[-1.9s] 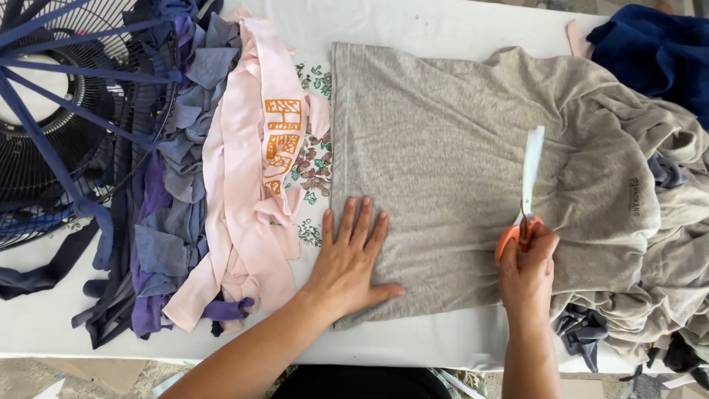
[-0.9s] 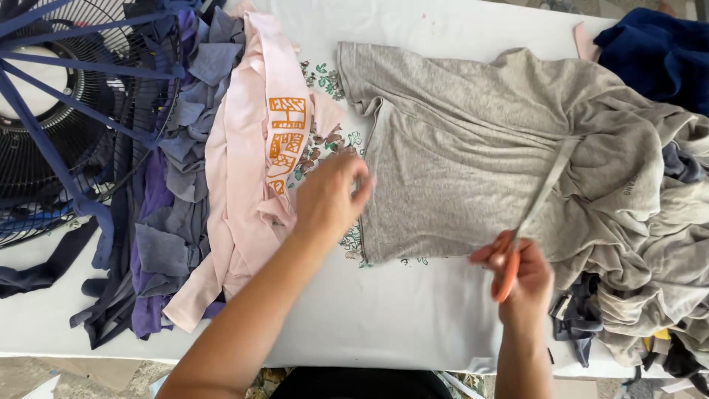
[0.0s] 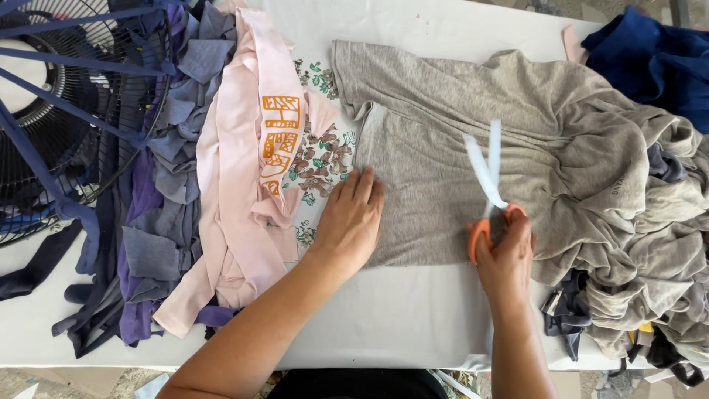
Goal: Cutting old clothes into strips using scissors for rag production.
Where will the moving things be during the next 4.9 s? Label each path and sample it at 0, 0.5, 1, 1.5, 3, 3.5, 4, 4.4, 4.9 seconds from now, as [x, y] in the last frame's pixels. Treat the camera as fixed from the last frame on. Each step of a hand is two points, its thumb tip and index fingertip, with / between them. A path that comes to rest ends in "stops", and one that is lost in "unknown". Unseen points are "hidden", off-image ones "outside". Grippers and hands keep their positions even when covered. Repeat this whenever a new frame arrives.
orange-handled scissors: [493, 199] [501, 149] [442, 254] [420, 308] [421, 290] [424, 271] [423, 260] [425, 251] [426, 243]
light gray T-shirt: [504, 161] [514, 143] [511, 159] [521, 155] stops
left hand: [374, 217]/[375, 183] [379, 153]/[378, 116] [385, 243]/[389, 230] [387, 238]/[392, 232] [405, 263]/[412, 254] [411, 272]/[417, 265] [413, 286]/[403, 277] [414, 299]/[411, 292] [411, 311]/[410, 304]
right hand: [481, 227]/[510, 216] [488, 179]/[520, 161] [458, 272]/[428, 278] [434, 319]/[407, 336] [418, 304]/[418, 326] [423, 285]/[423, 311] [425, 273]/[419, 298] [426, 263]/[420, 290] [428, 255]/[423, 283]

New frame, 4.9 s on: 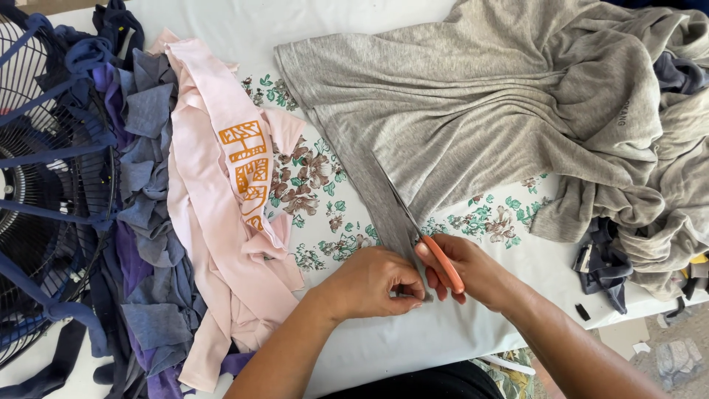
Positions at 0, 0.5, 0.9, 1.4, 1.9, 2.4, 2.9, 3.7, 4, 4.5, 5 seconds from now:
orange-handled scissors: [418, 229] [423, 234] [486, 177] [502, 220] [449, 272] [422, 242] [416, 235] [404, 219] [403, 213] [394, 197] [386, 178]
light gray T-shirt: [487, 114] [482, 113] [481, 114] [476, 134] [483, 141] stops
left hand: [416, 305]/[413, 298] [412, 298]/[409, 290] [384, 237]/[384, 220] [382, 230]/[379, 225] [385, 249]/[384, 245] [399, 262]/[398, 256] [399, 264]/[398, 259] [401, 271]/[396, 269] [403, 277]/[401, 272] [407, 280]/[400, 276] [409, 291]/[402, 284]
right hand: [421, 243]/[425, 270] [428, 253]/[428, 274] [470, 215]/[490, 192] [502, 241]/[522, 226] [459, 277]/[472, 310] [423, 249]/[427, 282] [415, 247]/[417, 275] [405, 229]/[409, 257] [402, 223]/[407, 251] [393, 206]/[405, 234] [383, 188]/[398, 216]

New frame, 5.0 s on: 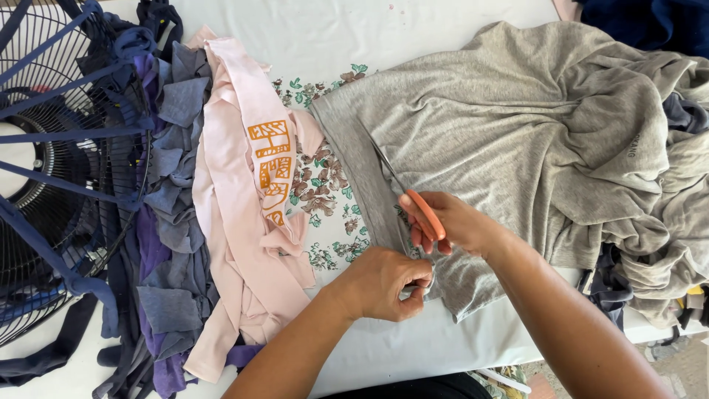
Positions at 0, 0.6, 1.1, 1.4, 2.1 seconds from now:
orange-handled scissors: [402, 186] [396, 173] [397, 173] [400, 179] [396, 187]
light gray T-shirt: [497, 157] [499, 159] [496, 153] [496, 153] [482, 151]
left hand: [419, 297]/[412, 290] [420, 308]/[415, 300] [411, 287]/[412, 279] [337, 167]/[320, 143] [321, 130]/[317, 113]
right hand: [400, 195]/[411, 224] [395, 180]/[408, 212] [398, 183]/[404, 209] [403, 189]/[407, 213] [406, 206]/[407, 221]

